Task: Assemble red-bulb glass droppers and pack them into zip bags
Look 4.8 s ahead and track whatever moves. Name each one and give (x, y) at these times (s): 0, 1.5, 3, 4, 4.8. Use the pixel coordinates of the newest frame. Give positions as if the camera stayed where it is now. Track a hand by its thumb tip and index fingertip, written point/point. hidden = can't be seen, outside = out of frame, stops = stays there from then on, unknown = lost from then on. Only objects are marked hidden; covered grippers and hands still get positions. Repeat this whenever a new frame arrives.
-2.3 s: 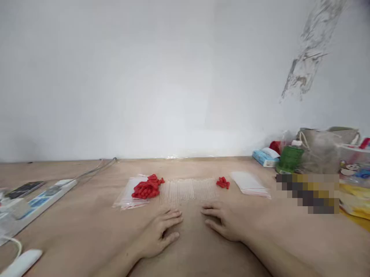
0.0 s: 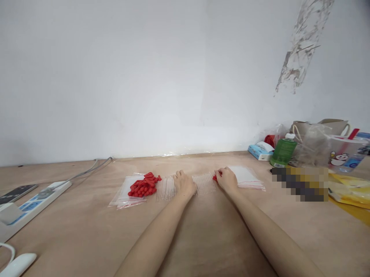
red rubber bulb: (219, 173) (213, 170) (191, 206) stops
left hand: (194, 181)/(188, 181) (193, 178)/(190, 180) (170, 211)/(180, 204) (173, 214)/(184, 205) (175, 213)/(184, 207)
right hand: (218, 170)/(217, 174) (216, 173)/(211, 169) (190, 208)/(184, 208) (191, 211)/(188, 213) (188, 211)/(186, 212)

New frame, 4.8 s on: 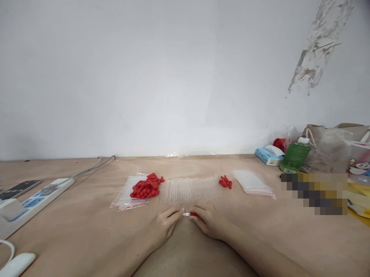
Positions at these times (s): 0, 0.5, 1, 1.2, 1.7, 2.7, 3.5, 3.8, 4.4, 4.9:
red rubber bulb: (194, 214) (195, 217) (201, 217) (202, 212) (214, 189) (229, 178) (233, 181) stops
clear glass dropper tube: (184, 214) (182, 213) (185, 212) (185, 210) (209, 202) (236, 190) hidden hidden (239, 191) (239, 191)
red rubber bulb: hidden hidden hidden hidden hidden hidden (224, 179) (224, 170) (196, 199) (196, 207)
left hand: (179, 218)/(188, 212) (177, 215)/(183, 208) (174, 211)/(176, 212) (175, 213)/(176, 214) (177, 218)/(182, 213) (177, 218)/(182, 218) (170, 195)/(169, 195) (169, 187)/(164, 186) (169, 186)/(166, 187) (173, 212)/(178, 206)
right hand: (192, 216)/(190, 218) (194, 213)/(191, 211) (197, 213)/(197, 213) (198, 209)/(197, 206) (214, 183)/(216, 175) (232, 176)/(230, 176) (224, 177)/(228, 181) (223, 174)/(225, 171) (198, 203)/(193, 200) (196, 210)/(189, 205)

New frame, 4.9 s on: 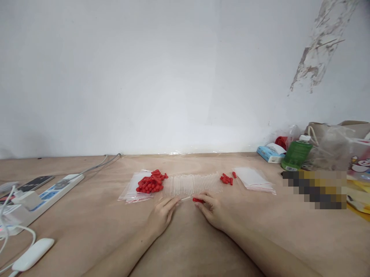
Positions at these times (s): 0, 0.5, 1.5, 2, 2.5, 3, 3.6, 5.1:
red rubber bulb: (198, 200) (197, 203) (197, 209) (197, 206) (196, 209) (201, 196) (233, 170) (235, 175)
clear glass dropper tube: (183, 199) (185, 203) (187, 209) (185, 208) (186, 209) (187, 201) (242, 182) (240, 185)
left hand: (176, 205)/(181, 200) (177, 207)/(185, 201) (178, 211)/(187, 206) (178, 209)/(186, 207) (179, 210)/(186, 210) (178, 205)/(182, 193) (179, 206)/(182, 200) (176, 182)/(170, 179)
right hand: (198, 203)/(192, 198) (197, 207)/(190, 201) (197, 211)/(193, 212) (195, 207)/(195, 207) (195, 210)/(194, 212) (199, 197)/(199, 192) (232, 173)/(230, 168) (200, 197)/(198, 194)

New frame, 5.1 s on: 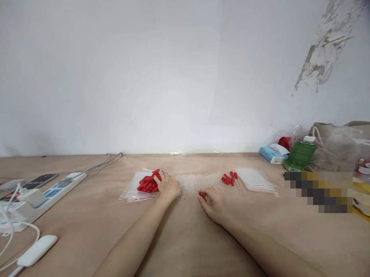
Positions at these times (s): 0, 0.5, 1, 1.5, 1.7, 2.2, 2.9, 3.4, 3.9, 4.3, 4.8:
red rubber bulb: (202, 195) (204, 192) (198, 201) (198, 203) (198, 205) (198, 207) (196, 203) (223, 166) (231, 175) hidden hidden
clear glass dropper tube: hidden (181, 191) (188, 201) (188, 204) (189, 205) (188, 207) (186, 204) (218, 182) (240, 185) hidden hidden
left hand: (177, 182)/(170, 178) (181, 191)/(181, 193) (181, 205)/(187, 202) (181, 207)/(189, 204) (180, 208)/(190, 205) (181, 209)/(191, 207) (183, 207)/(191, 204) (184, 209)/(189, 197) (185, 210)/(190, 206) (185, 210)/(190, 207) (179, 199)/(180, 199)
right hand: (200, 197)/(198, 194) (201, 195)/(199, 194) (198, 204)/(193, 202) (198, 205)/(193, 205) (198, 205)/(194, 207) (197, 209)/(195, 210) (194, 206)/(192, 205) (221, 169)/(220, 162) (233, 174)/(232, 172) (227, 175)/(228, 176) (224, 177)/(227, 179)

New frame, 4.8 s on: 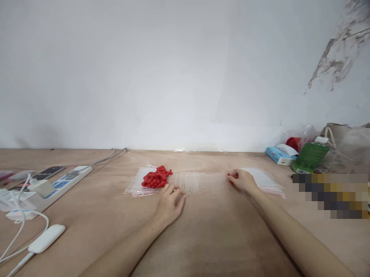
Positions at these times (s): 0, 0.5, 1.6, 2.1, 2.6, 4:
red rubber bulb: (230, 175) (231, 173) (205, 197) (203, 200) (204, 204) (205, 209)
clear glass dropper tube: hidden hidden (188, 196) (191, 199) (192, 203) (194, 207)
left hand: (184, 196)/(185, 196) (182, 179)/(179, 178) (177, 197)/(183, 194) (181, 203)/(188, 199) (179, 204)/(191, 200) (185, 208)/(194, 206)
right hand: (230, 176)/(232, 178) (230, 174)/(231, 175) (204, 200)/(200, 199) (203, 202)/(196, 200) (202, 206)/(197, 206) (200, 210)/(201, 213)

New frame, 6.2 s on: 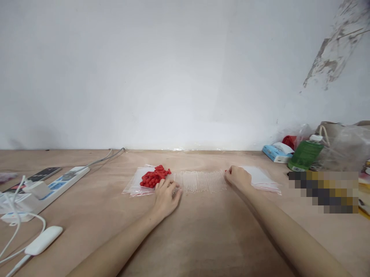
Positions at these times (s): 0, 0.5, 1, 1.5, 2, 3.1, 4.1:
red rubber bulb: (227, 172) (212, 194) (212, 196) (211, 195) (204, 196) (202, 203) (209, 188)
clear glass dropper tube: hidden hidden hidden (181, 177) (187, 196) (193, 202) (196, 194)
left hand: (181, 189)/(180, 188) (182, 174)/(177, 175) (183, 172)/(176, 171) (182, 168)/(179, 171) (183, 199)/(191, 194) (186, 204)/(197, 199) (190, 206)/(195, 193)
right hand: (228, 171)/(231, 174) (211, 192)/(211, 192) (210, 197)/(211, 197) (210, 195)/(210, 195) (204, 198)/(199, 196) (201, 205)/(197, 205) (205, 189)/(204, 184)

